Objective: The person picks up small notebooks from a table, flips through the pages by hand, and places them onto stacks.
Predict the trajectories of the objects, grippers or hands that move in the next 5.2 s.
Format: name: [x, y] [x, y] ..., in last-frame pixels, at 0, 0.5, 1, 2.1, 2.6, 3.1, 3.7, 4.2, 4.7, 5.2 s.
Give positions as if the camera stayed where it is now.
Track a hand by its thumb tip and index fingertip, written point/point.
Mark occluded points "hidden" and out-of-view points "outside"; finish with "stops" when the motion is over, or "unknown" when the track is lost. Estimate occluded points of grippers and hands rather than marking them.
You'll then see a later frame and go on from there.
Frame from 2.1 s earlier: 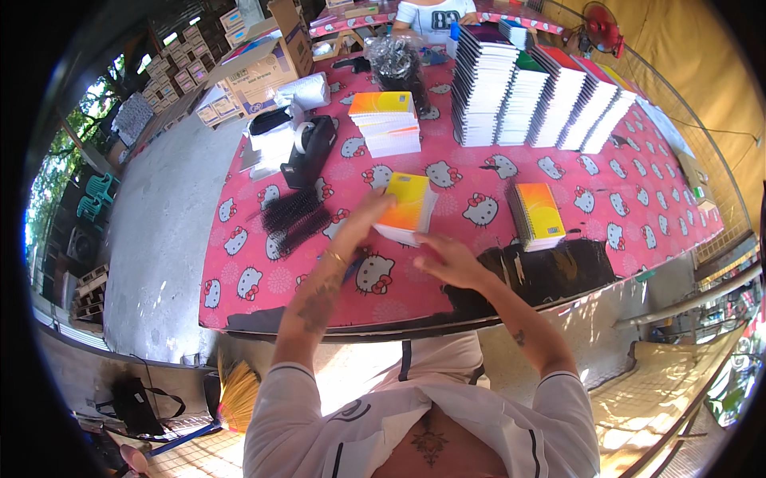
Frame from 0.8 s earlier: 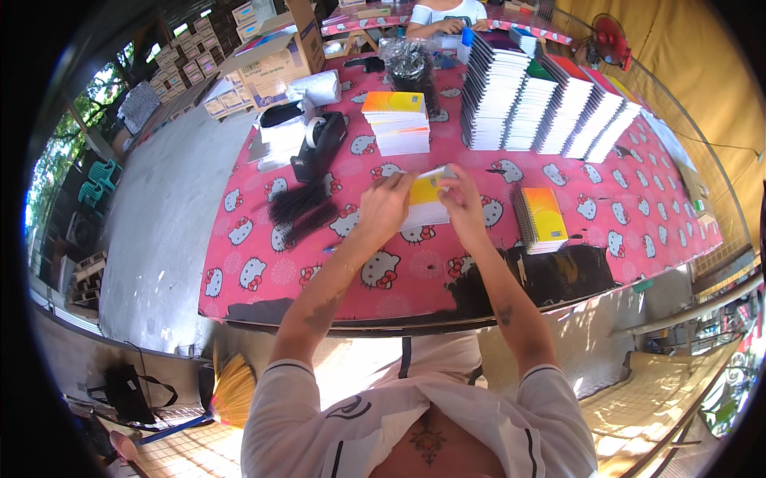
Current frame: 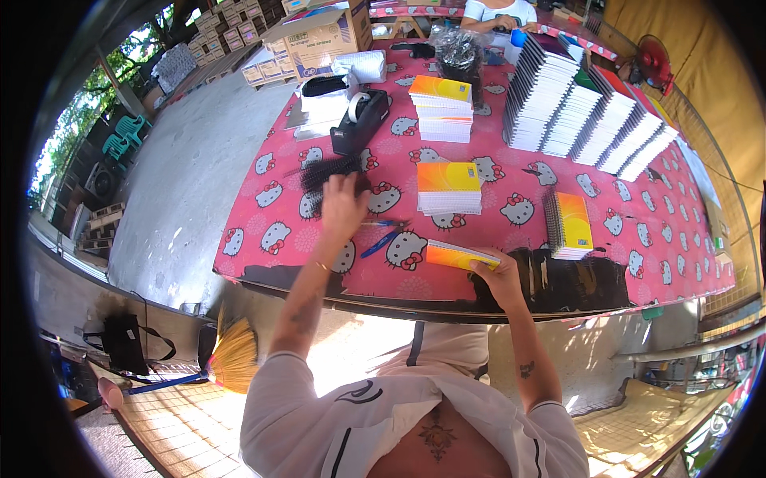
small yellow-orange notebook: [461, 257] [459, 253] [458, 254] [458, 267] [468, 263] [463, 272] [464, 265] [457, 265] [467, 271] [464, 276]
thin black spiral coil: hidden [412, 234] [414, 235] [448, 249] [460, 243] [467, 259] [466, 255] [461, 257] [464, 263] [468, 269]
left hand: [368, 200]/[363, 185] [409, 232]/[411, 221] [415, 234]/[410, 235] [454, 261]/[438, 214] [451, 269]/[450, 234] [464, 282]/[457, 233] [457, 276]/[463, 247] [471, 301]/[466, 254] [468, 273]/[472, 253] [466, 277]/[467, 261]
right hand: [470, 262]/[468, 250] [468, 260]/[465, 249] [468, 260]/[464, 248] [465, 267]/[461, 254] [472, 266]/[470, 252] [464, 275]/[464, 261] [464, 268]/[463, 255] [461, 270]/[460, 257] [458, 278]/[459, 260] [481, 274]/[486, 268]

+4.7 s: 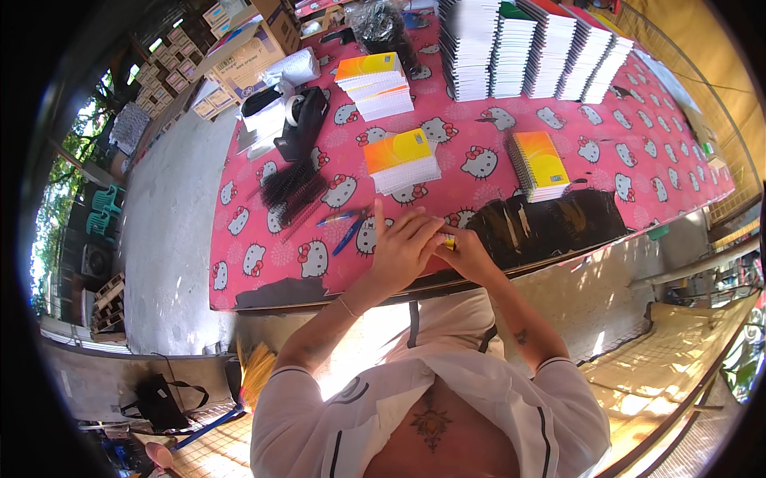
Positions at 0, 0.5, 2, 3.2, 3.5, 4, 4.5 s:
small yellow-orange notebook: [440, 240] [436, 246] [542, 159] stops
small yellow-orange notebook: [397, 151] [397, 151] [403, 143] [426, 223] stops
thin black spiral coil: [434, 233] [439, 238] [523, 161] stops
thin black spiral coil: hidden hidden hidden hidden hidden [306, 192] [376, 220]
left hand: [440, 242]/[439, 220] [439, 246]/[435, 230] [404, 154]/[402, 149] [423, 229]/[418, 206] [323, 199]/[318, 188] [320, 196]/[317, 191] [373, 221]/[372, 210]
right hand: [434, 249]/[431, 231] [455, 239]/[458, 232] [435, 184]/[442, 160] [441, 224]/[443, 208] [446, 226]/[441, 216] stops

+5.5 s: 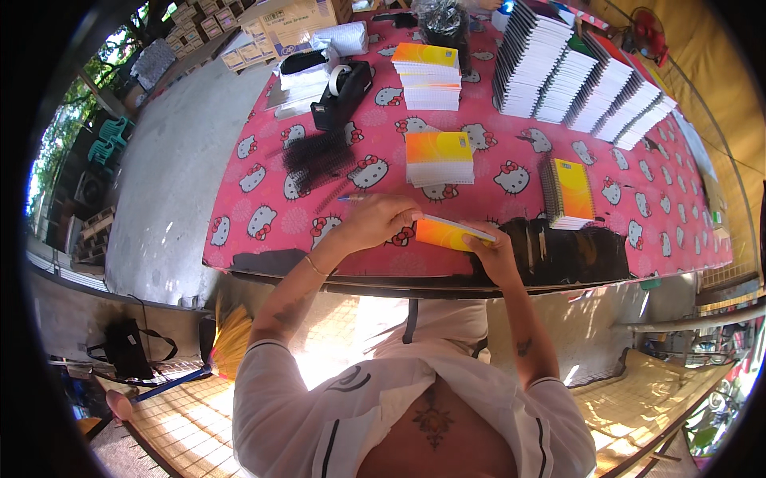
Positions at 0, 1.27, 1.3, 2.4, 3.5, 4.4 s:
small yellow-orange notebook: [452, 234] [460, 233] [457, 235] [452, 244] [438, 244] [467, 251]
thin black spiral coil: [416, 215] [456, 220] [454, 222] [452, 237] [442, 236] [469, 241]
left hand: [419, 222]/[420, 208] [459, 272]/[449, 222] [460, 272]/[449, 223] [451, 247]/[456, 226] [470, 284]/[462, 235] [463, 242]/[470, 232]
right hand: [466, 237]/[461, 226] [466, 241]/[464, 225] [465, 243]/[462, 226] [457, 250]/[453, 235] [454, 252]/[451, 240] [491, 238]/[498, 228]

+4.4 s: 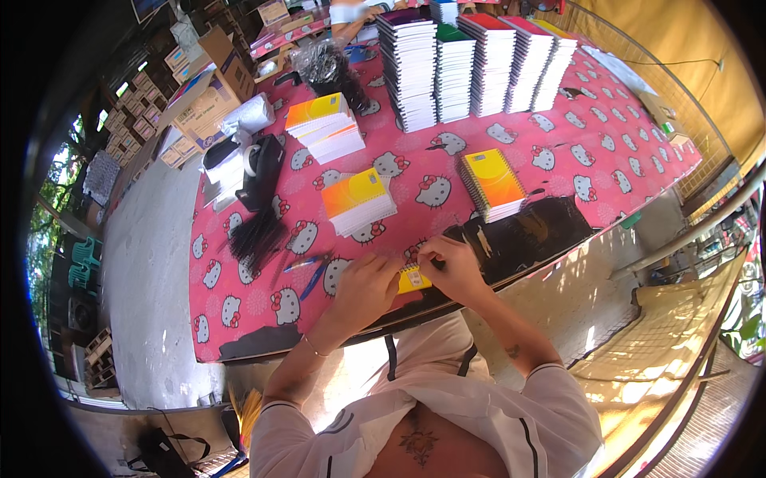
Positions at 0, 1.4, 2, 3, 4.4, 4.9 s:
small yellow-orange notebook: [405, 280] [494, 176] stops
small yellow-orange notebook: [353, 192] [356, 181] [368, 203] [393, 267] [393, 276] [389, 275]
thin black spiral coil: [406, 269] [476, 180] stops
thin black spiral coil: hidden hidden hidden [279, 250] [354, 275] [373, 259]
left hand: [397, 273]/[400, 262] [357, 187]/[355, 185] [369, 213]/[370, 199] [295, 253]/[289, 250] [359, 279]/[357, 265] [374, 273]/[344, 240]
right hand: [423, 259]/[426, 247] [389, 204]/[388, 184] [393, 206]/[392, 180] [408, 267]/[399, 255] [410, 274]/[401, 266] [400, 274]/[392, 258]

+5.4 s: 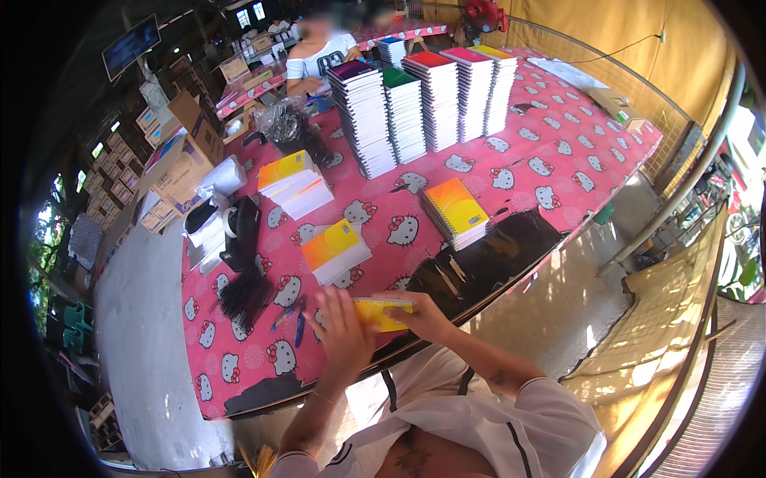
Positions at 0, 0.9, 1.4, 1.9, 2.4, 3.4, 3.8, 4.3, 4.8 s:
small yellow-orange notebook: [378, 314] [373, 314] [366, 312] [362, 315] [362, 316] [385, 277] [456, 194] [452, 205] [452, 205]
thin black spiral coil: [369, 300] [371, 309] [360, 303] [359, 307] [360, 306] [380, 271] [468, 183] [436, 213] [436, 213]
left hand: [376, 319]/[342, 290] [368, 316]/[361, 311] [393, 334]/[361, 302] [404, 342]/[372, 306] [406, 341]/[382, 309] [388, 288]/[384, 272] [449, 189]/[447, 172] [340, 255]/[335, 245] [329, 245]/[327, 241]
right hand: [386, 312]/[376, 297] [383, 321]/[372, 310] [383, 314]/[372, 300] [383, 318]/[372, 307] [380, 320]/[373, 306] [412, 285]/[411, 261] [470, 198]/[467, 178] [444, 234]/[443, 218] [363, 253]/[362, 234]

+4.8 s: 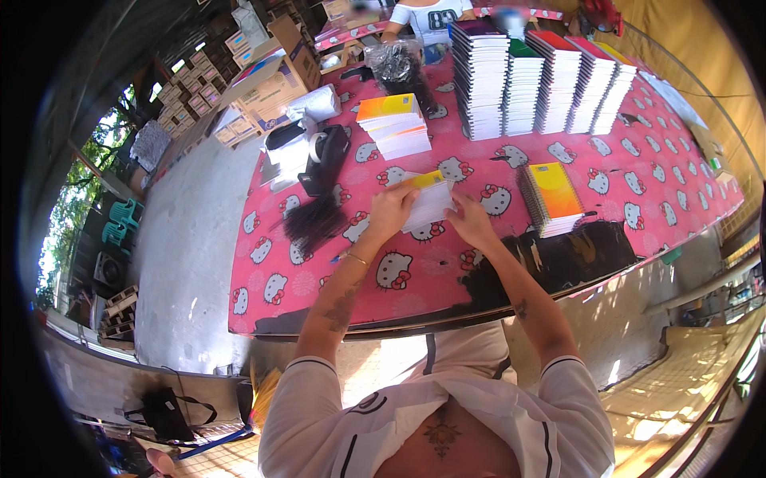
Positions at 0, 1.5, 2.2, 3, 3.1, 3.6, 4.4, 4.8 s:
small yellow-orange notebook: [419, 183] [451, 255] [451, 256] [450, 265] [450, 266] [450, 268] [447, 279] [444, 278]
thin black spiral coil: hidden [318, 221] [399, 254] [430, 245] [431, 247] [436, 250] [438, 269] [440, 269]
left hand: [416, 193]/[415, 188] [333, 225]/[330, 218] [402, 257]/[401, 251] [435, 275]/[420, 243] [441, 285]/[418, 249] [445, 296]/[422, 256] [427, 277]/[423, 270] [428, 279]/[428, 269]
right hand: [448, 211]/[452, 192] [462, 256]/[459, 245] [460, 258]/[454, 248] [458, 264]/[453, 252] [459, 264]/[454, 252] [456, 268]/[450, 256] [457, 281]/[450, 268] [456, 281]/[450, 268]

